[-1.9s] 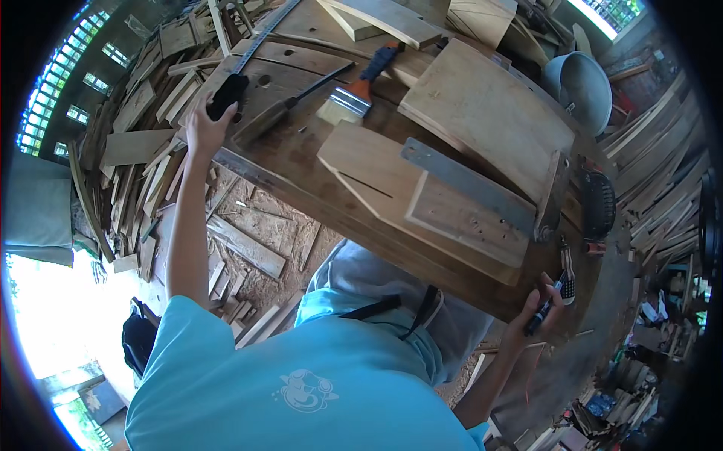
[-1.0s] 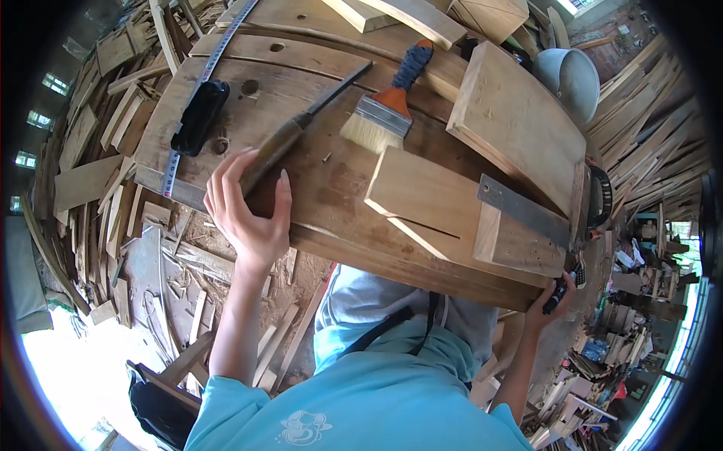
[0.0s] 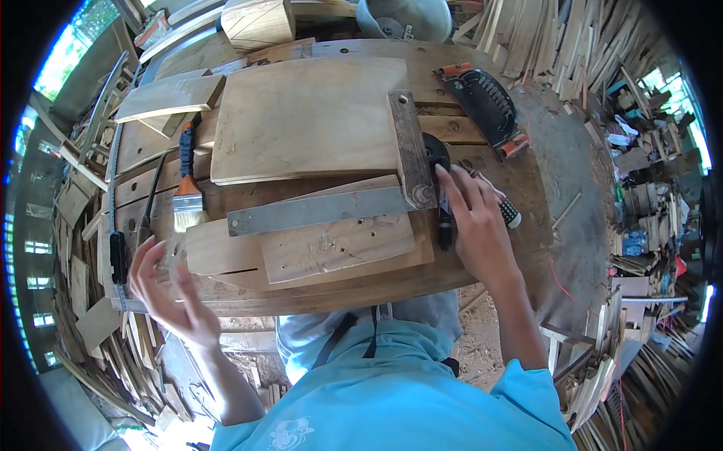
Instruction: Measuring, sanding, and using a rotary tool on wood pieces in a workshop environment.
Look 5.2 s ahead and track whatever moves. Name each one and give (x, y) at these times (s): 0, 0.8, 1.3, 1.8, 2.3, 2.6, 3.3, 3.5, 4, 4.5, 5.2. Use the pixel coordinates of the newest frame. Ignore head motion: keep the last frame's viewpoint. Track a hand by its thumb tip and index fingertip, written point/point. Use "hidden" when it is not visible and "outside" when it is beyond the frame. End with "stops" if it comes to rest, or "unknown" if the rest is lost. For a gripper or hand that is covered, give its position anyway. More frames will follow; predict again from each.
metal try square: (373, 203) (373, 203) (398, 218) (383, 196) (373, 198) (371, 197) (372, 197) (415, 216) (293, 303) (289, 266) (284, 253)
black marker pen: (444, 220) (460, 211) stops
left hand: (175, 263)/(161, 245) (293, 278)/(248, 209) (301, 282)/(253, 209) (301, 277)/(252, 201) (307, 282)/(271, 208) (305, 280)/(270, 208) (306, 280)/(264, 206) (267, 302)/(209, 223) (316, 349)/(272, 295) (336, 323)/(291, 263) (323, 315)/(275, 251)
right hand: (462, 220)/(441, 179) (427, 229)/(406, 151) (452, 208)/(448, 181) (446, 182)/(422, 209) (433, 180)/(411, 208) (431, 179)/(411, 209) (432, 185)/(420, 207) (490, 239)/(466, 215) (341, 325)/(329, 324) (333, 298)/(321, 291) (330, 295)/(313, 279)

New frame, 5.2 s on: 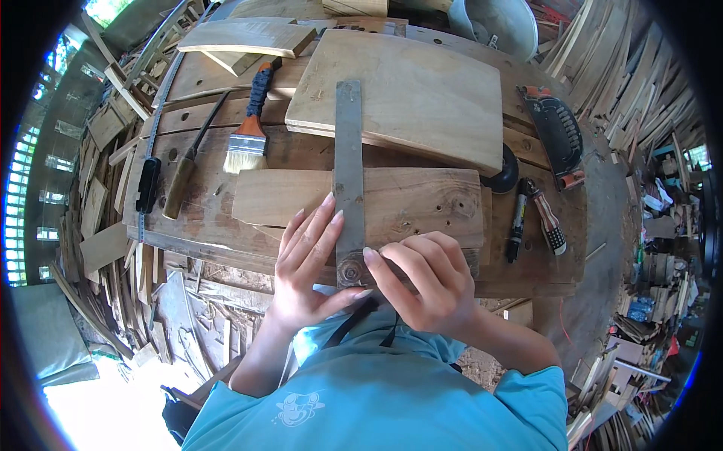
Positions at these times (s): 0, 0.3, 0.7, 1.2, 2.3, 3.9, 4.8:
black and orange hand sander: (554, 134) (554, 134) (554, 134) (554, 134) (553, 125) (328, 127) (357, 232)
small wood block with drilled holes: (409, 209) (409, 209) (409, 209) (409, 209) (408, 204) (309, 199) (307, 157)
metal try square: (350, 220) (351, 220) (351, 221) (472, 42) (444, 43) stops
left hand: (369, 292)/(339, 215) (369, 288)/(340, 214) (370, 290)/(341, 216) (361, 287)/(310, 195) (419, 246)/(401, 159) (271, 184)/(348, 148) (278, 181)/(342, 151)
right hand: (388, 274)/(377, 253) (387, 272)/(373, 254) (388, 270)/(376, 253) (500, 59)/(499, 83) (564, 111)/(571, 117) (334, 97)/(358, 36) (380, 250)/(413, 165)

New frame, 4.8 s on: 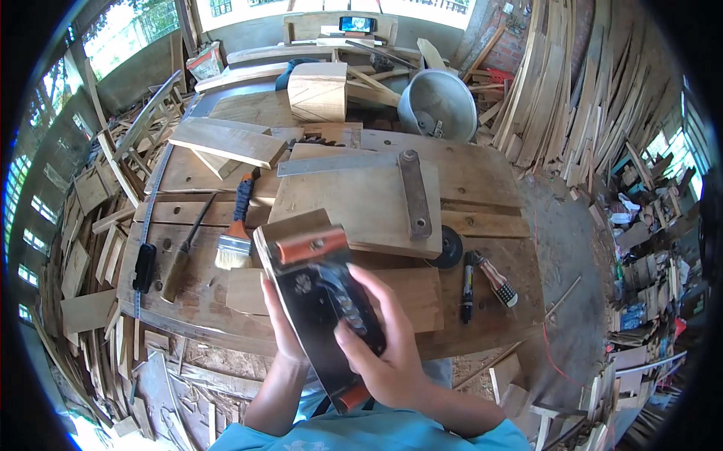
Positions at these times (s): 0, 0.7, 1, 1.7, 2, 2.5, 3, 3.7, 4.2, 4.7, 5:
black and orange hand sander: (325, 316) (292, 251) (290, 294) (315, 273) (275, 284) (289, 261) (301, 271) (311, 297) (407, 285) (440, 282) (427, 285)
small wood block with drilled holes: (282, 259) (274, 276) (293, 273) (292, 293) (305, 283) (277, 292) (278, 293) (273, 282) (335, 278) (349, 301) (351, 313)
left hand: (262, 279)/(309, 254) (251, 275)/(291, 244) (245, 292)/(289, 257) (253, 276)/(300, 238) (267, 273)/(302, 249) (252, 279)/(298, 247) (251, 281)/(293, 250) (247, 286)/(294, 254) (326, 262)/(339, 253) (352, 291)/(316, 242) (367, 298)/(322, 245)
right hand: (340, 325)/(357, 263) (287, 235)/(302, 183) (296, 307)/(302, 240) (325, 266)/(331, 210) (290, 271)/(283, 221) (300, 231)/(295, 181) (315, 257)/(311, 207) (326, 294)/(323, 246) (431, 273)/(436, 230) (468, 269)/(471, 229) (453, 268)/(449, 232)

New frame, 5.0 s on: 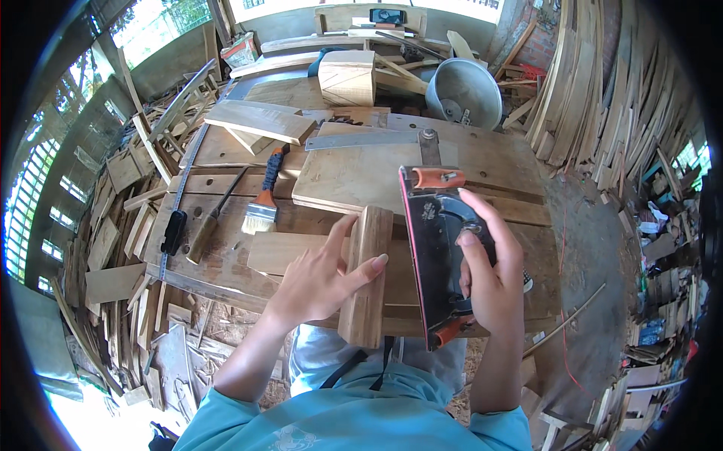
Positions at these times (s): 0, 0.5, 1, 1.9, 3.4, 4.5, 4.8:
black and orange hand sander: (441, 254) (382, 251) (355, 254) (355, 250) (358, 275) (361, 228) (370, 278)
small wood block with drilled holes: (366, 276) (350, 289) (353, 310) hidden hidden (404, 316) hidden
left hand: (381, 261)/(345, 212) (337, 250)/(337, 254) (340, 271)/(337, 282) (388, 336)/(357, 235) (411, 332)/(386, 251) (410, 335)/(392, 257) (412, 323)/(387, 252)
right hand: (465, 236)/(464, 203) (395, 218)/(391, 179) (364, 216)/(358, 186) (354, 206)/(356, 181) (366, 241)/(366, 210) (363, 185)/(369, 162) (380, 241)/(380, 205)

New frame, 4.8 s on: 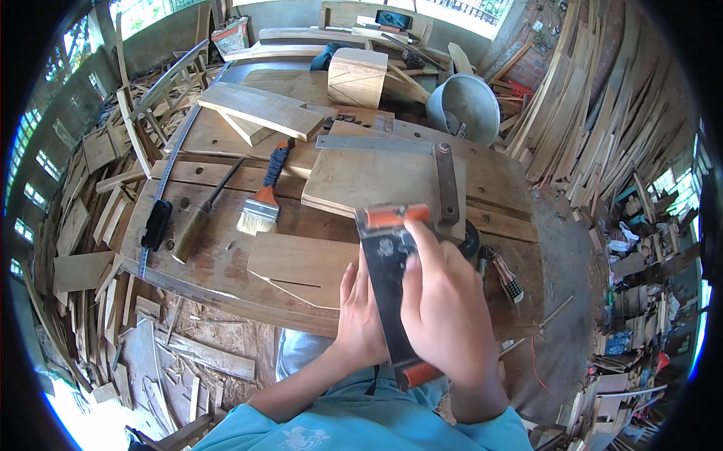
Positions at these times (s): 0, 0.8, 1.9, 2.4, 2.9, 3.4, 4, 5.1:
black and orange hand sander: (402, 291) (400, 286) (403, 281) (420, 253) (467, 251) (485, 254) (493, 250) (373, 243)
small wood block with drilled holes: hidden hidden hidden (386, 267) (364, 266) (357, 269) (384, 250) (350, 263)
left hand: (420, 332)/(400, 261) (415, 329)/(401, 269) (419, 331)/(390, 255) (428, 324)/(360, 265) (361, 321)/(343, 283) (322, 308)/(349, 285) (410, 314)/(415, 304) (366, 293)/(352, 219)
right hand: (414, 255)/(414, 218) (415, 252)/(418, 217) (411, 239)/(414, 203) (446, 214)/(433, 187) (498, 231)/(494, 201) (512, 235)/(515, 205) (514, 229)/(515, 203) (370, 210)/(363, 181)

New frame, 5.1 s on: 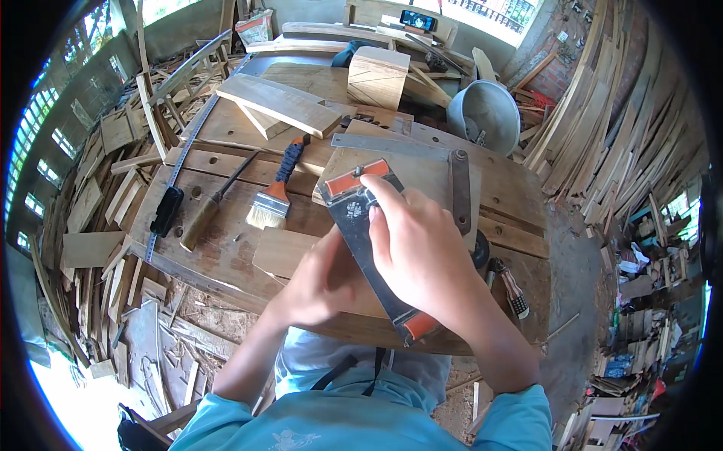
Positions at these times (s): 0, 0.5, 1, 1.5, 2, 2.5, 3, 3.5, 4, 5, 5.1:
black and orange hand sander: (380, 248) (392, 271) (386, 257) (389, 248) (382, 247) (408, 246) (349, 231) (282, 245) (317, 271) (369, 283) (384, 284)
small wood block with drilled holes: (356, 265) hidden hidden hidden hidden hidden (400, 288) (395, 253) (377, 271) (381, 276) (366, 271)
left hand: (369, 297)/(361, 221) (423, 344)/(405, 260) (424, 335)/(396, 258) (421, 334)/(399, 258) (404, 345)/(380, 269) (459, 262)/(434, 205) (348, 241)/(335, 235) (268, 266)/(260, 230) (309, 295)/(303, 246) (377, 281)/(373, 228) (384, 284)/(383, 232)
right hand: (379, 215)/(374, 184) (400, 244)/(393, 208) (395, 221)/(390, 191) (395, 203)/(395, 174) (376, 205)/(384, 177) (480, 298)/(486, 263) (388, 311)/(419, 270) (437, 255)/(432, 247) (408, 260)/(414, 254) (387, 318)/(441, 238) (388, 318)/(444, 236)

